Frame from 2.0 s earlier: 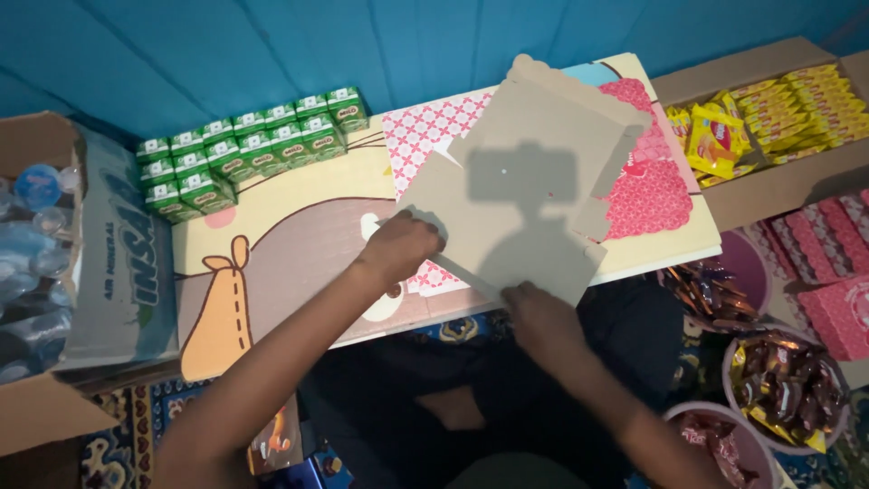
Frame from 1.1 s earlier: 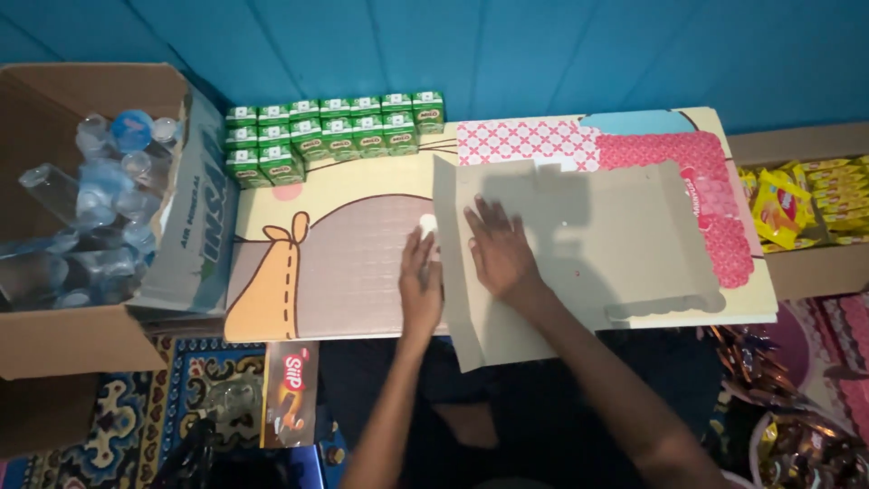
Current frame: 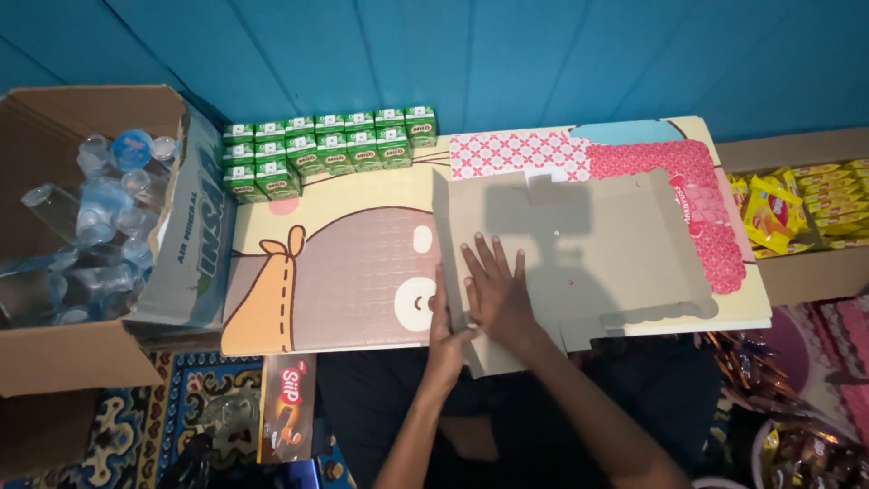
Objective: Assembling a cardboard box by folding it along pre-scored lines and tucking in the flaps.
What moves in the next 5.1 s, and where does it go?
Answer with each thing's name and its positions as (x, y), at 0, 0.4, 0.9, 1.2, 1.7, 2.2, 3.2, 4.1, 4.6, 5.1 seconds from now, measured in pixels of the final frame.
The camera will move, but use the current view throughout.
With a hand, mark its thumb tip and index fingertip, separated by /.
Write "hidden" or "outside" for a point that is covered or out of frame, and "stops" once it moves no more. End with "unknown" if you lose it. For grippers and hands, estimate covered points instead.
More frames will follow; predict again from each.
left hand: (474, 333)/(434, 269) (474, 336)/(445, 266) (454, 369)/(446, 295) (500, 356)/(466, 288) (440, 257)/(434, 237) (457, 224)/(431, 189) (481, 238)/(464, 191) (480, 305)/(465, 241) (464, 333)/(432, 272) (473, 342)/(457, 281)
right hand: (470, 280)/(463, 248) (468, 282)/(462, 248) (468, 298)/(466, 259) (474, 310)/(470, 268) (464, 246)/(465, 222) (456, 223)/(449, 180) (462, 215)/(455, 178) (460, 255)/(454, 219) (470, 258)/(469, 228) (469, 291)/(467, 256)

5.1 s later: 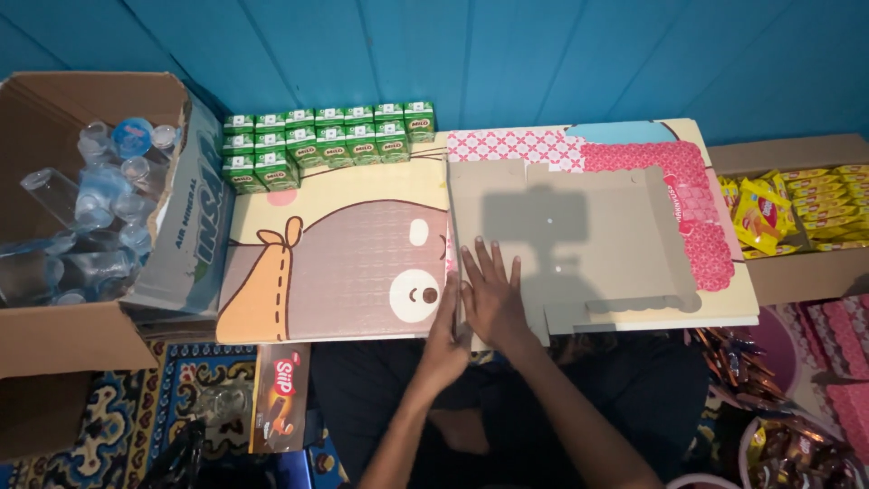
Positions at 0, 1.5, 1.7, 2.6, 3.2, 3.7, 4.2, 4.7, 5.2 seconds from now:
left hand: (467, 336)/(452, 275) (434, 308)/(412, 271) (434, 264)/(404, 229) (482, 238)/(458, 185) (445, 276)/(414, 223) (445, 318)/(423, 255) (482, 324)/(471, 263) (445, 324)/(430, 267) (422, 312)/(438, 270)
right hand: (463, 286)/(462, 251) (452, 243)/(452, 211) (450, 228)/(450, 196) (452, 236)/(455, 199) (455, 227)/(454, 194) (461, 253)/(461, 219) (464, 287)/(459, 251) (464, 282)/(461, 246) (562, 294)/(571, 273)

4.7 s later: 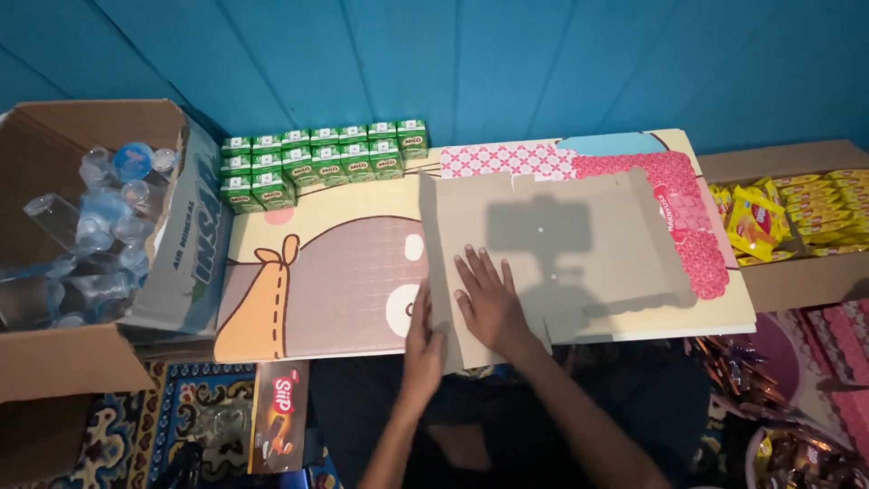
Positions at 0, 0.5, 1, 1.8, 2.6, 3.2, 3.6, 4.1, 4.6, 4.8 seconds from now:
pink and grey cardboard box blank: (551, 258) (544, 266) (545, 262) (633, 243) (641, 232) (638, 231) (636, 232) (636, 228) (627, 231) (613, 237)
left hand: (442, 337)/(425, 280) (418, 326)/(432, 283) (422, 308)/(445, 270) (534, 273)/(548, 268) (528, 262)/(545, 260) (541, 256)/(534, 254) (521, 266)/(537, 267) (519, 250)/(534, 246) (504, 257)/(518, 255) (484, 243)/(495, 249)
right hand: (459, 294)/(456, 259) (556, 304)/(565, 283) (632, 292)/(678, 277) (754, 231)/(761, 212) (610, 340)/(611, 318) (619, 326)/(618, 315) (599, 352)/(599, 323) (613, 315)/(608, 315) (591, 340)/(586, 324) (554, 360)/(552, 332)

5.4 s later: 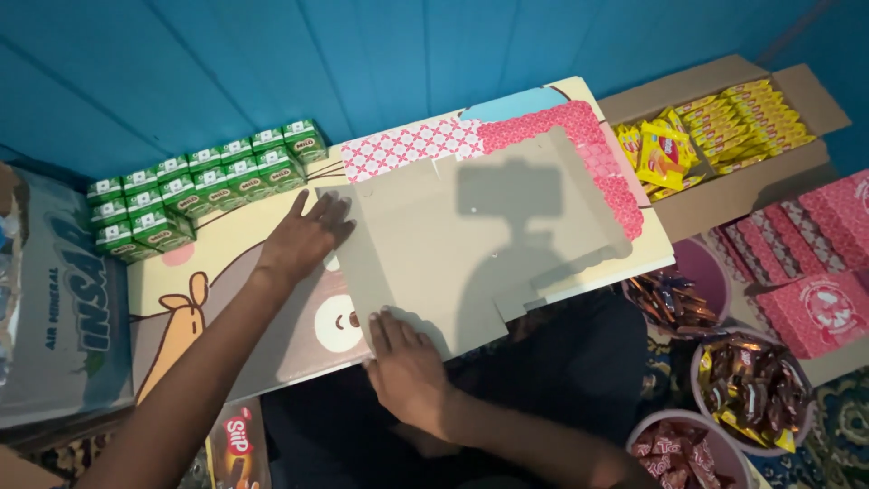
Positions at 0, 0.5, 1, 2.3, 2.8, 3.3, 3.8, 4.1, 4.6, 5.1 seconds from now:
pink and grey cardboard box blank: (482, 242) (476, 246) (477, 246) (477, 248) (454, 254) (472, 252) (454, 255) (449, 258) (468, 255) (469, 251)
left hand: (327, 241)/(347, 222) (488, 262)/(489, 228) (497, 224)/(476, 191) (493, 219)/(473, 187) (495, 220)/(478, 186) (499, 222)/(481, 185) (498, 221)/(479, 186) (498, 219)/(480, 187) (496, 220)/(478, 185) (507, 249)/(489, 216)
right hand: (371, 363)/(375, 319) (587, 270)/(608, 240) (600, 245)/(624, 227) (565, 271)/(586, 248) (531, 289)/(541, 258) (545, 271)/(548, 275) (544, 281)/(537, 287) (541, 279)/(536, 271) (540, 282)/(543, 292) (540, 292)/(547, 271)

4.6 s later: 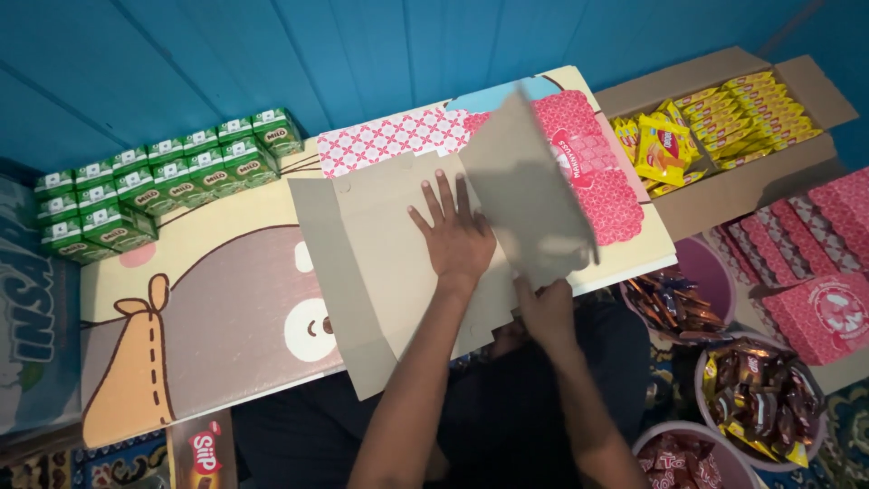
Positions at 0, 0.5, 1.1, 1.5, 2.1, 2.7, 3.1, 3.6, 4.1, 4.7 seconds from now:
pink and grey cardboard box blank: (448, 251) (449, 248) (447, 251) (461, 232) (460, 237) (460, 236) (446, 238) (437, 240) (460, 237) (432, 249)
left hand: (477, 215)/(460, 179) (488, 245)/(470, 211) (485, 233)/(469, 205) (471, 197)/(451, 159) stops
right hand: (522, 280)/(526, 291) (523, 291)/(530, 269) (521, 289)/(521, 277) (652, 235)/(615, 198) (625, 154)/(569, 133) (586, 161)/(579, 156) (511, 162)/(500, 108) (499, 156)/(486, 120) (599, 294)/(567, 263) (525, 283)/(525, 271)

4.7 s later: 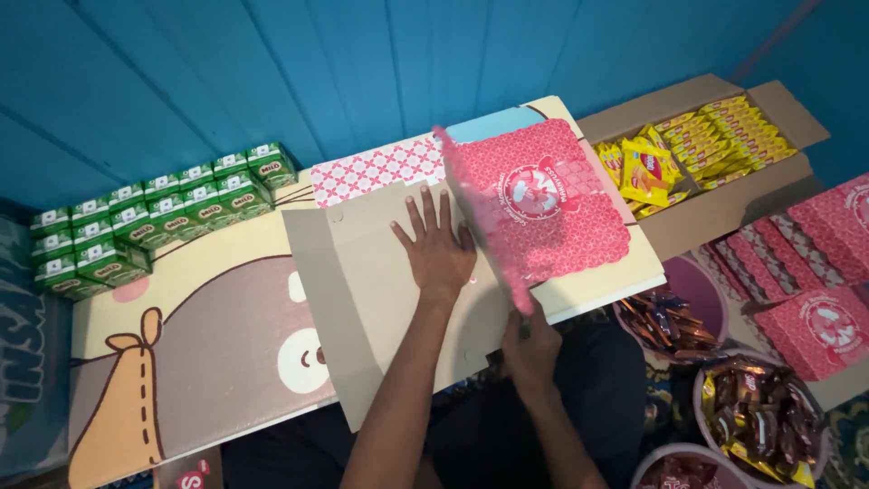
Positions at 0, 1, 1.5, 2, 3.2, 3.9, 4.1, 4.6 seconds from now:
pink and grey cardboard box blank: (424, 278) (467, 261) (415, 260) (404, 261) (406, 260) (405, 256) (404, 261) (408, 263)
left hand: (464, 228)/(443, 195) (415, 235)/(371, 190) (339, 236)/(322, 223) (330, 245)/(314, 239) (329, 242)/(304, 247) stops
right hand: (516, 309)/(516, 297) (542, 237)/(553, 233) (441, 191)/(446, 179) (428, 195)/(444, 185) (437, 197)/(456, 193) (428, 192)/(452, 185) (434, 196)/(462, 187) (440, 197)/(461, 196)

